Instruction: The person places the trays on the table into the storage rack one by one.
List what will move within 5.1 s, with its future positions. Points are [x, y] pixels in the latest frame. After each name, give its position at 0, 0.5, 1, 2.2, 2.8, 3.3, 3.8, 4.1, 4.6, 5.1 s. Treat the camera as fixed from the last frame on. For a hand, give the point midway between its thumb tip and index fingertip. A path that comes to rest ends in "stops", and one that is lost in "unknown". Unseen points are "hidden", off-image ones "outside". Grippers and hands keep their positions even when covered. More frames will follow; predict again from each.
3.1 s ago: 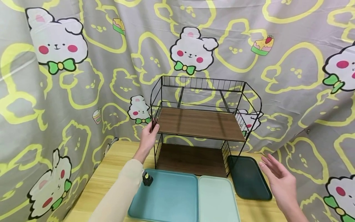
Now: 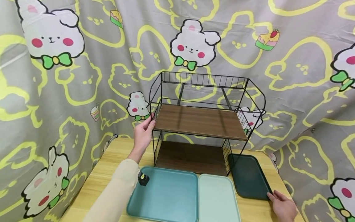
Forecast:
dark green tray: [250, 176] [250, 177] [253, 179] [272, 176] hidden hidden [281, 175] [272, 172] [256, 165] [235, 147]
right hand: [275, 195] [273, 194] [279, 196] [311, 189] unknown

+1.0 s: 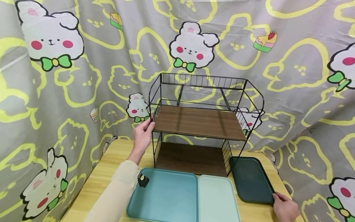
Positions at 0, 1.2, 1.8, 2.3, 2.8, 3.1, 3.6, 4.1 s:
dark green tray: [252, 179] [271, 176] hidden hidden [280, 175] [271, 172] [255, 165] [234, 147]
right hand: [278, 197] [310, 189] unknown

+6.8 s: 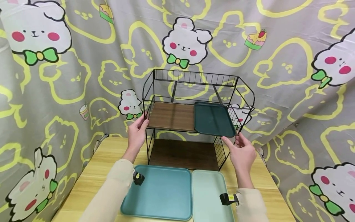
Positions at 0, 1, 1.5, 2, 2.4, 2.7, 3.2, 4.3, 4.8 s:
pale mint green tray: [211, 197] [211, 197] [211, 197] [211, 197] [215, 195] [217, 190] [218, 183] [204, 172] [187, 160]
right hand: [233, 135] [232, 192] unknown

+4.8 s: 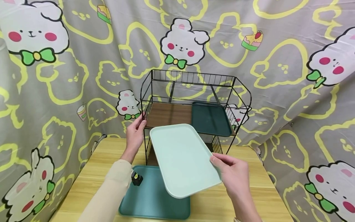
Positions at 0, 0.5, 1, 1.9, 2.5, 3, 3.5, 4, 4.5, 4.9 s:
pale mint green tray: [185, 159] [177, 140] [172, 131] [171, 125] [170, 122] [172, 116] stops
right hand: [212, 156] [202, 141] [196, 134] [190, 131] [184, 136] [184, 129] [189, 137] [195, 170] [190, 189] [188, 197]

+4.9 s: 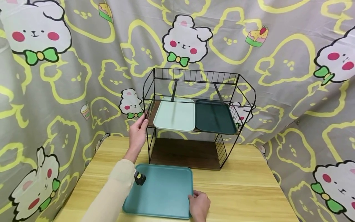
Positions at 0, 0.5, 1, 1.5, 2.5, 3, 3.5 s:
large teal blue tray: [160, 191] [163, 192] [171, 191] [180, 183] [186, 167] [188, 163] hidden
right hand: [191, 196] [197, 192] [206, 188] [216, 184] [218, 173] [218, 170] unknown

